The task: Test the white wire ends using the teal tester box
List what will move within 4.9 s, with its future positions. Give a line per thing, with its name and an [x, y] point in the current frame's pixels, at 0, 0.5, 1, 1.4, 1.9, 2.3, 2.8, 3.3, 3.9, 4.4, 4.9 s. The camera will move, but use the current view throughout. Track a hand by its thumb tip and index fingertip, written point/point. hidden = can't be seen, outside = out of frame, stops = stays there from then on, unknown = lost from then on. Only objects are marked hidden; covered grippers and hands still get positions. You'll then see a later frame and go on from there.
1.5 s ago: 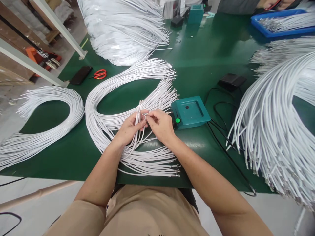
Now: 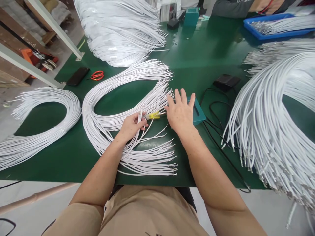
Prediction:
left hand: [148, 121]/[146, 114] [141, 119]/[139, 116] [143, 120]/[142, 118] [144, 120]/[140, 119] [149, 125]/[140, 125] [148, 123]/[139, 124] [148, 122]/[139, 123] [145, 120]/[141, 112] [145, 119]/[143, 111] [147, 120]/[145, 113] [148, 121]/[147, 114]
right hand: [168, 105]/[169, 95] [135, 136]/[135, 137] [141, 141]/[141, 145] [144, 139]/[138, 143] [146, 114]/[149, 117] [144, 114]/[147, 117] [147, 108]/[146, 116] [146, 110]/[146, 117] [149, 114]/[149, 114] [162, 113]/[158, 116] [167, 105]/[168, 99]

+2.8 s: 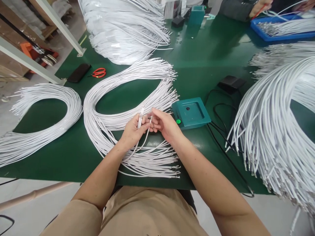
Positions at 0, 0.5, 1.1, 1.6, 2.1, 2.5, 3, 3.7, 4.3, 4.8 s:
left hand: [151, 123]/[142, 124] [148, 121]/[145, 112] [148, 120]/[146, 112] [150, 121]/[148, 113] [151, 122]/[150, 115] [148, 120]/[145, 112] [142, 114]/[146, 115] [151, 126]/[150, 122] [148, 121]/[140, 120] [151, 122]/[140, 122]
right hand: [151, 109]/[150, 117] [150, 111]/[150, 118] [153, 115]/[152, 115] [166, 114]/[162, 117] [171, 106]/[172, 99] [158, 113]/[157, 112] [142, 142]/[144, 146] [151, 108]/[153, 113] [149, 114]/[151, 120] [151, 110]/[152, 119]

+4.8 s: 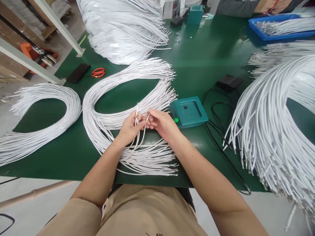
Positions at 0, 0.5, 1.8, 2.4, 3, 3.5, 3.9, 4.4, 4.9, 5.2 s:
small bunch of white wires: [138, 125] [137, 125] [137, 126] [140, 127] [136, 125] [135, 127] [139, 131] [140, 128] [139, 129] [141, 131]
left hand: [149, 120]/[138, 121] [146, 120]/[145, 108] [148, 121]/[146, 111] [150, 121]/[148, 113] [146, 120]/[143, 110] [143, 119]/[144, 113] [147, 124]/[148, 126] [147, 122]/[143, 116] [147, 120]/[139, 117] [149, 122]/[141, 120]
right hand: [149, 109]/[150, 118] [147, 114]/[145, 117] [159, 115]/[157, 115] [161, 114]/[158, 115] [154, 113]/[153, 113] [136, 136]/[140, 136] [147, 114]/[149, 116] [143, 116]/[146, 118] [146, 113]/[150, 120] [146, 110]/[147, 118]

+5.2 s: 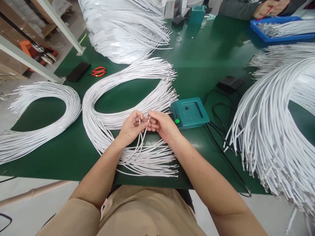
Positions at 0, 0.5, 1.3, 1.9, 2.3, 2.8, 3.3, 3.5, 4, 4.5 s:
left hand: [150, 123]/[142, 120] [147, 121]/[146, 110] [146, 120]/[146, 114] [149, 119]/[147, 112] [151, 121]/[149, 114] [146, 121]/[144, 115] [143, 124]/[142, 109] [145, 125]/[143, 119] [146, 125]/[140, 118] [149, 126]/[138, 123]
right hand: [147, 110]/[148, 119] [146, 114]/[145, 117] [149, 118]/[149, 119] [164, 113]/[160, 116] [167, 108]/[166, 104] [141, 125]/[142, 126] [143, 131]/[145, 138] [146, 127]/[146, 135] [146, 117]/[147, 121] [146, 111]/[147, 121]

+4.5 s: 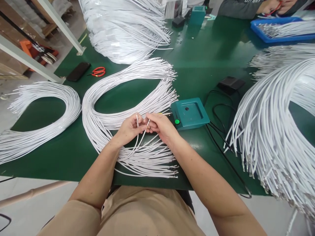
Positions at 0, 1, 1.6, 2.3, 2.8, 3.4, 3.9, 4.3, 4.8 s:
left hand: [149, 127]/[138, 124] [144, 122]/[146, 112] [145, 122]/[143, 110] [144, 122]/[143, 108] [145, 122]/[147, 112] [148, 121]/[146, 113] [150, 121]/[147, 113] [149, 122]/[148, 114] [144, 121]/[143, 111]
right hand: [146, 111]/[147, 121] [146, 119]/[149, 122] [148, 109]/[148, 115] [147, 117]/[146, 118] [143, 117]/[144, 119] [158, 113]/[157, 113] [162, 115]/[158, 116] [162, 113]/[160, 111] [149, 118]/[148, 118]

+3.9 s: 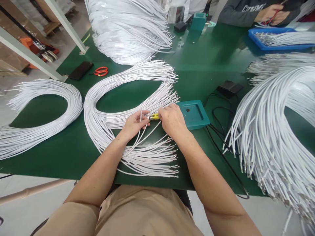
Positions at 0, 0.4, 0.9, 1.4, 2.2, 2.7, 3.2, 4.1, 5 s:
small bunch of white wires: [142, 128] [142, 130] [137, 127] [137, 122] [140, 129] [141, 130] [142, 129] [142, 130] [136, 130]
left hand: [151, 121]/[149, 113] [150, 122]/[150, 114] [146, 120]/[145, 111] [145, 119]/[143, 113] [148, 122]/[148, 112] [148, 124]/[149, 114] [152, 120]/[150, 112] [152, 121]/[150, 113] [141, 117]/[142, 115]
right hand: [163, 116]/[160, 117] [163, 113]/[161, 111] [151, 117]/[150, 118] [135, 134]/[137, 135] [149, 118]/[148, 120] [150, 118]/[149, 123] [164, 114]/[161, 115] [171, 109]/[168, 105] unknown

